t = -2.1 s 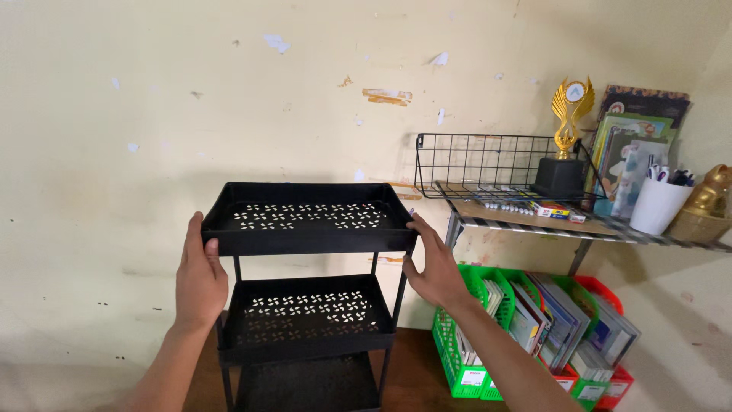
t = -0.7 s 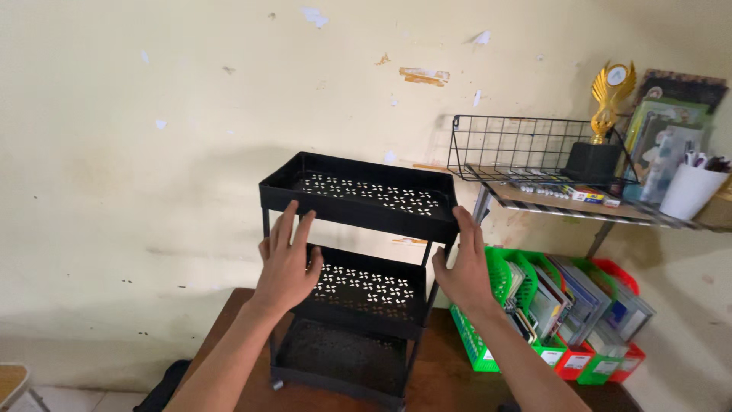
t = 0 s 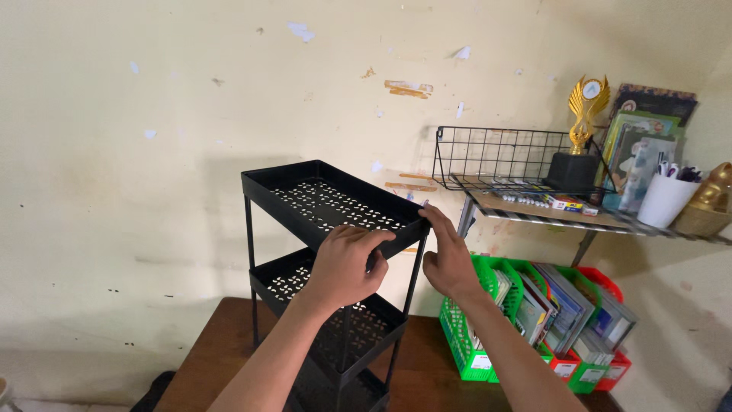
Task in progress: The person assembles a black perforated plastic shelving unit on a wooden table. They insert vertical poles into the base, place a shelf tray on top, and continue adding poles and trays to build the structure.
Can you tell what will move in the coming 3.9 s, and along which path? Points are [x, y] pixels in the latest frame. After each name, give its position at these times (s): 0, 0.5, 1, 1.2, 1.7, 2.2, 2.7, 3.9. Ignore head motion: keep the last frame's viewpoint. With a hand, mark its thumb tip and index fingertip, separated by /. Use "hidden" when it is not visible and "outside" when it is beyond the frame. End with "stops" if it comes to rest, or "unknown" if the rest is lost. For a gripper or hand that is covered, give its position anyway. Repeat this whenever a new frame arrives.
black perforated shelf tray: [334, 209] [353, 216] [355, 209] [352, 213] [326, 211] [318, 208] [324, 213] [321, 206]
black wheeled shelving unit with poles: [332, 318] [350, 323] [354, 316] [345, 322] [319, 310] [314, 299] [318, 305] [317, 295]
left hand: [379, 255]/[390, 238] [373, 254]/[373, 244] [370, 258]/[366, 242] [388, 267]/[385, 248] [429, 254]/[411, 251] [427, 236]/[412, 247] [433, 237]/[416, 246] [429, 227]/[409, 245]
right hand: [436, 255]/[422, 208] [432, 266]/[435, 219] [423, 265]/[432, 241] [385, 293]/[376, 285] [420, 275]/[395, 275] [412, 275]/[400, 267] [431, 266]/[414, 292] [413, 271]/[399, 268]

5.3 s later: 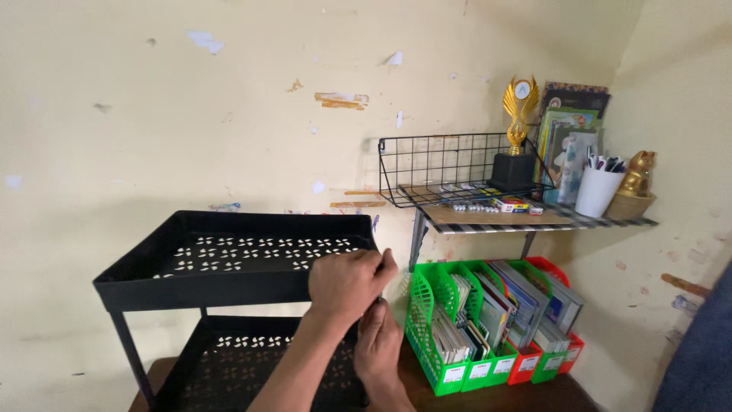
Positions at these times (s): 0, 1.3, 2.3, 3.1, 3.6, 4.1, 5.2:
black perforated shelf tray: [246, 261] [260, 247] [260, 237] [253, 236] [269, 252] [272, 252] [287, 256]
black wheeled shelving unit with poles: [257, 366] [267, 353] [270, 345] [278, 351] [268, 376] [275, 386] [284, 378]
left hand: [388, 249]/[372, 269] [371, 283]/[366, 273] [335, 289]/[328, 274] [210, 267]/[218, 278] [205, 265]/[202, 258] [281, 308]/[259, 283] [176, 282]/[196, 275]
right hand: [378, 307]/[366, 317] [384, 295]/[363, 315] [353, 279]/[345, 247] [310, 275]/[305, 252] [301, 304]/[295, 284] [287, 342]/[254, 297] [393, 269]/[388, 246]

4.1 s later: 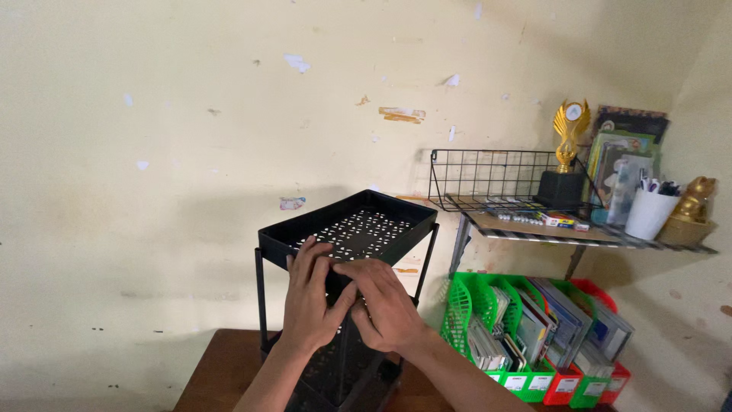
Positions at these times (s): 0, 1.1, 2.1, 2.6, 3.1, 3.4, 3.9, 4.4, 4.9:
black wheeled shelving unit with poles: [349, 341] [352, 340] [349, 336] [351, 335] [346, 344] [336, 341] stops
left hand: [355, 280]/[336, 259] [278, 249]/[289, 247] [426, 295]/[421, 257] [418, 295]/[404, 265] [313, 261]/[320, 260] [274, 247]/[287, 243] [399, 284]/[379, 264] [398, 280]/[379, 284] [397, 279]/[374, 288]
right hand: [361, 306]/[341, 264] [448, 261]/[445, 240] [437, 282]/[440, 259] [427, 281]/[420, 265] [415, 274]/[409, 258] [378, 306]/[374, 262] [389, 299]/[387, 294] [392, 302]/[371, 317] [389, 313]/[365, 325]

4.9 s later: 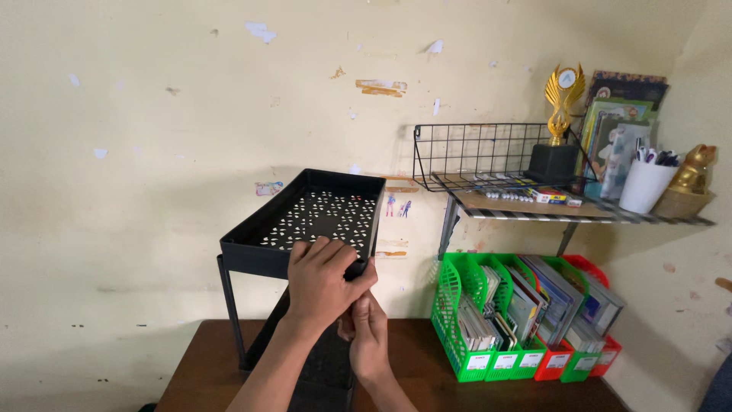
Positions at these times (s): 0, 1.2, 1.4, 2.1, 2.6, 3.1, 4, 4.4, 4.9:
black perforated shelf tray: [317, 222] [310, 220] [311, 223] [311, 226] [306, 227] [309, 227] [307, 230] [310, 221] [337, 212]
black wheeled shelving unit with poles: [309, 332] [302, 329] [303, 333] [308, 343] [320, 347] [319, 349] [315, 348] [309, 337] [336, 316]
left hand: [372, 261]/[348, 272] [383, 261]/[357, 264] [379, 316]/[368, 253] [358, 303]/[382, 281] [359, 291]/[381, 247] [367, 282]/[391, 247] [336, 292]/[317, 246] [314, 275]/[301, 236] [308, 295]/[309, 287]
right hand: [367, 296]/[343, 309] [361, 325]/[345, 335] [364, 324]/[349, 339] [380, 321]/[368, 352] [403, 315]/[390, 348] [402, 314]/[386, 345] [401, 268]/[378, 284] [363, 280]/[340, 284] [322, 323]/[312, 310]

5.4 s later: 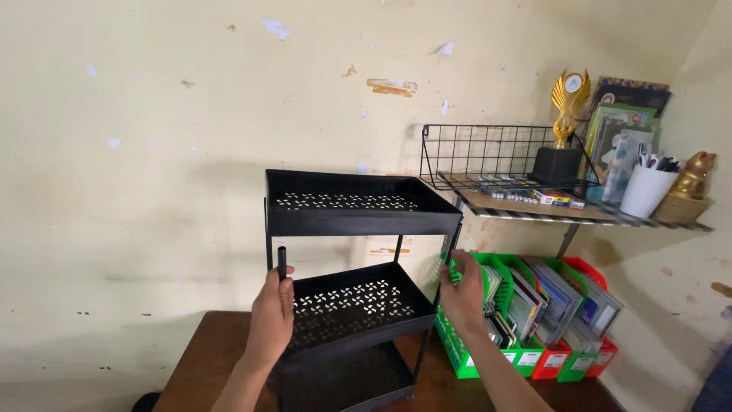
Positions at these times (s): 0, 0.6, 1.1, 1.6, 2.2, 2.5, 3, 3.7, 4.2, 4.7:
black perforated shelf tray: [358, 206] [356, 206] [352, 202] [342, 200] [317, 198] [318, 196] [324, 199] [344, 210] [352, 212] [336, 214]
black wheeled shelving unit with poles: [352, 312] [346, 313] [343, 309] [325, 302] [313, 299] [311, 297] [312, 302] [330, 314] [330, 318] [320, 324]
left hand: [290, 279]/[292, 273] [261, 273]/[272, 260] [318, 304]/[294, 270] [350, 288]/[347, 271] [269, 275]/[270, 260] [257, 277]/[263, 255] [265, 282]/[241, 248] [338, 261]/[340, 240] [377, 269]/[357, 259] [384, 257]/[366, 270]
right hand: [443, 267]/[456, 252] [452, 268]/[444, 262] [436, 280]/[429, 276] [380, 296]/[378, 287] [369, 282]/[364, 280] [362, 283]/[358, 283] [356, 288]/[354, 287] [331, 305]/[324, 312] [354, 283]/[346, 278] [366, 291]/[354, 297]

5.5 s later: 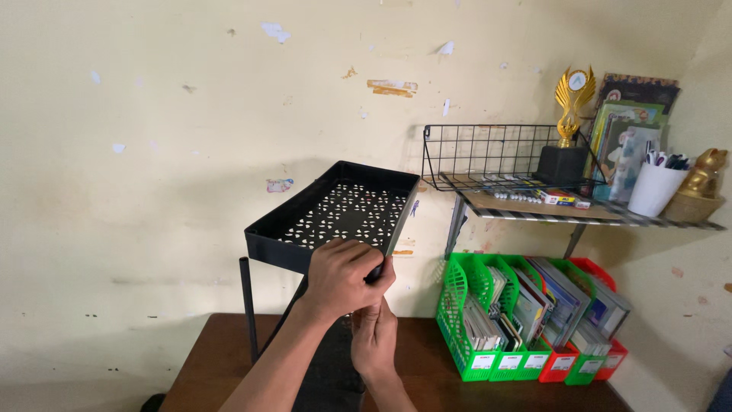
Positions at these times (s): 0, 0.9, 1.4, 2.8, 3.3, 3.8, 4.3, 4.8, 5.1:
black perforated shelf tray: [341, 219] [319, 152] [321, 214] [352, 221] [342, 330] outside outside outside outside
left hand: [388, 256]/[371, 272] [367, 198]/[346, 220] [321, 284]/[306, 287] [234, 275]/[234, 254] [226, 378]/[233, 349] outside outside stops
right hand: [374, 295]/[351, 302] [395, 276]/[377, 304] [384, 254]/[364, 268] [445, 257]/[446, 224] [437, 343]/[439, 309] outside outside outside outside

